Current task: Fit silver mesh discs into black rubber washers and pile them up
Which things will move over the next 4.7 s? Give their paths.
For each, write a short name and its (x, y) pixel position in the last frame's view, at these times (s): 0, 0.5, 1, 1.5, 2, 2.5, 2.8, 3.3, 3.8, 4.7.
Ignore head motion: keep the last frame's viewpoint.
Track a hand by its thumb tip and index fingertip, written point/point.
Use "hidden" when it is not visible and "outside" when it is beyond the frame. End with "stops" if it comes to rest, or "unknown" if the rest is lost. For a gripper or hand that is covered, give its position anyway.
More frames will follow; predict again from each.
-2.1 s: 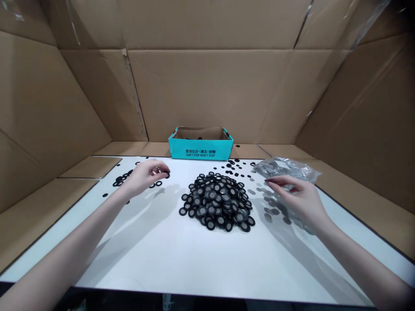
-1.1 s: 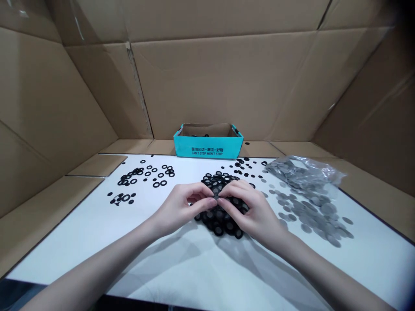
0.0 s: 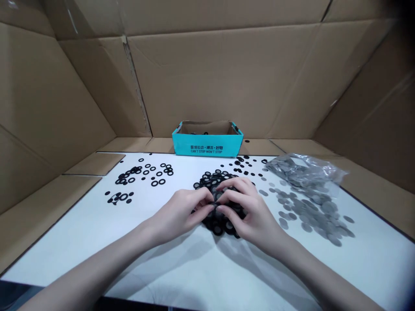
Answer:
black rubber washer: (216, 201) (220, 199) (218, 204) (219, 201) (220, 201) (219, 199) (221, 202) (220, 201) (221, 207) (218, 211)
silver mesh disc: (217, 199) (220, 197) (218, 202) (220, 198) (221, 198) (220, 197) (221, 199) (220, 199) (221, 207) (218, 211)
left hand: (210, 208)/(209, 211) (215, 203)/(215, 208) (213, 209)/(214, 211) (213, 207)/(214, 213) (215, 209)/(214, 213) (213, 206)/(215, 210) (213, 210)/(214, 214) (213, 209)/(213, 214) (223, 216)/(224, 205) (222, 213)/(225, 208)
right hand: (223, 202)/(223, 211) (226, 201)/(229, 211) (223, 203)/(222, 208) (225, 202)/(226, 209) (226, 202)/(229, 212) (224, 202)/(225, 210) (227, 204)/(229, 213) (226, 205)/(228, 214) (224, 203)/(223, 211) (219, 212)/(228, 217)

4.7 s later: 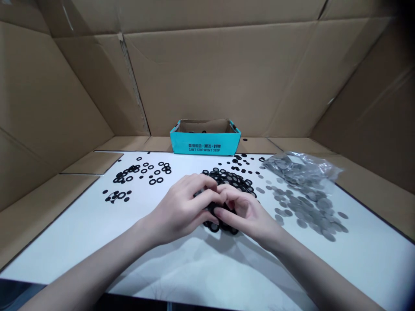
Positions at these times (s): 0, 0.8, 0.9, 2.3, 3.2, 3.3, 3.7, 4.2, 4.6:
black rubber washer: (152, 181) (152, 181) (152, 181) (152, 181) (151, 180) (152, 179) (162, 175) (212, 193) (210, 189)
silver mesh disc: hidden hidden hidden hidden (288, 203) (289, 203) (299, 192) (218, 193) (212, 190)
left hand: (217, 210)/(220, 204) (217, 213)/(220, 208) (216, 211)/(219, 211) (152, 182)/(151, 182) (155, 181)/(153, 180) (157, 180)/(154, 179) (169, 177)/(165, 178) (215, 203)/(215, 188) (212, 199)/(213, 187)
right hand: (214, 209)/(223, 214) (214, 213)/(217, 218) (214, 214)/(219, 220) (283, 195)/(277, 194) (286, 203)/(286, 198) (289, 202)/(288, 200) (300, 192)/(298, 195) (224, 190)/(222, 186) (216, 189)/(213, 191)

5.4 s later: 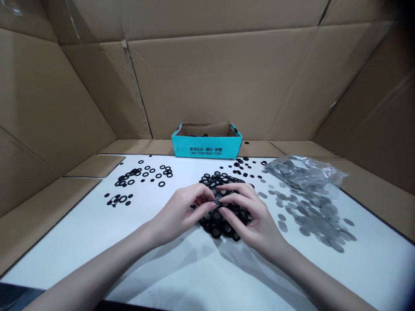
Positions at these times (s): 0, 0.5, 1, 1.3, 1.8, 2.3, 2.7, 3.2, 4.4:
left hand: (214, 204)/(212, 208) (217, 208)/(216, 210) (214, 205)/(214, 211) (213, 211)/(212, 215) (214, 211)/(214, 214) (216, 211)/(216, 213) (214, 212)/(214, 215) (216, 210)/(214, 213) (220, 211)/(221, 200)
right hand: (222, 207)/(220, 209) (225, 205)/(224, 210) (225, 207)/(230, 216) (224, 207)/(228, 215) (224, 207)/(229, 217) (226, 204)/(226, 212) (226, 206)/(228, 214) (227, 207)/(230, 214) (226, 203)/(228, 209)

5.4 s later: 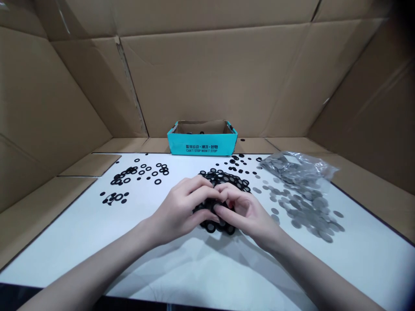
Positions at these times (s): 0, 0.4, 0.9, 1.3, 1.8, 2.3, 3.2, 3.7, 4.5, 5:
black rubber washer: (141, 172) (141, 172) (141, 172) (141, 172) (141, 172) (144, 170) (146, 169) (145, 165) (197, 198) (206, 195)
silver mesh disc: hidden hidden hidden hidden hidden hidden (295, 201) (300, 193) (204, 193) (208, 193)
left hand: (219, 212)/(224, 200) (220, 215)/(224, 202) (217, 207)/(218, 201) (209, 201)/(222, 205) (205, 202)/(224, 207) (161, 165)/(162, 158) (142, 171)/(141, 171) (148, 166)/(144, 167) (203, 202)/(200, 199) (205, 195)/(208, 198)
right hand: (215, 207)/(220, 211) (214, 206)/(218, 210) (213, 207)/(219, 212) (214, 207)/(220, 214) (214, 207)/(221, 216) (234, 183)/(235, 182) (295, 201)/(294, 199) (297, 191)/(299, 196) (207, 191)/(208, 194) (211, 196)/(213, 205)

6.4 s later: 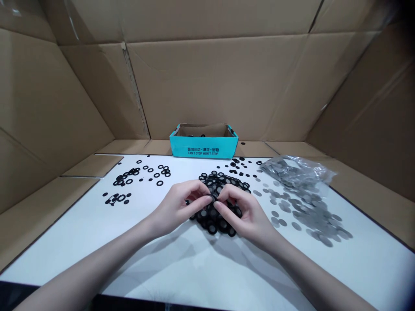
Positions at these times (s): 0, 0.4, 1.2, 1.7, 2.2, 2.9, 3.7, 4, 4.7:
left hand: (211, 198)/(208, 204) (211, 202)/(205, 208) (210, 202)/(207, 206) (210, 202)/(208, 206) (209, 207)/(208, 209) (208, 206)/(208, 208) (216, 209)/(212, 201) (219, 214)/(215, 202) (219, 220)/(221, 202)
right hand: (218, 201)/(226, 210) (218, 201)/(225, 211) (218, 200)/(223, 210) (216, 201)/(221, 210) (215, 202)/(216, 208) (216, 200)/(218, 209) (218, 197)/(222, 204) (218, 198)/(214, 204) (215, 206)/(215, 188)

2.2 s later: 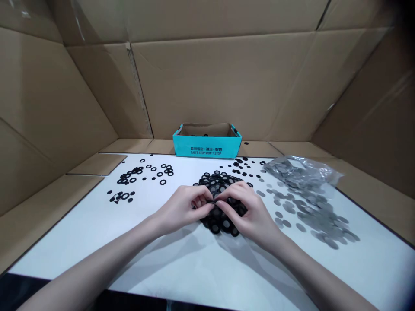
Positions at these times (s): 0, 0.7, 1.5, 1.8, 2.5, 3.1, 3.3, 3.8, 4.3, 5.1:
black rubber washer: (215, 202) (214, 201) (218, 200) (219, 203) (219, 202) (216, 207) (215, 209) (214, 209) (226, 186) hidden
silver mesh disc: (215, 200) (215, 199) (218, 200) (219, 203) (219, 202) (216, 207) (215, 209) (214, 209) (226, 186) hidden
left hand: (212, 206)/(211, 209) (212, 205)/(211, 207) (220, 209)/(216, 200) (223, 213)/(219, 202) (223, 220)/(225, 201) (220, 215)/(224, 207) (212, 209)/(226, 214) (213, 211)/(226, 208) (154, 166)/(157, 163) (152, 169)/(155, 167)
right hand: (219, 201)/(220, 208) (220, 200)/(222, 208) (222, 197)/(226, 204) (223, 198)/(218, 203) (220, 206)/(219, 188) (217, 208)/(219, 189) (217, 208)/(218, 190) (216, 206)/(219, 189) (232, 183)/(231, 187) (303, 204)/(297, 194)

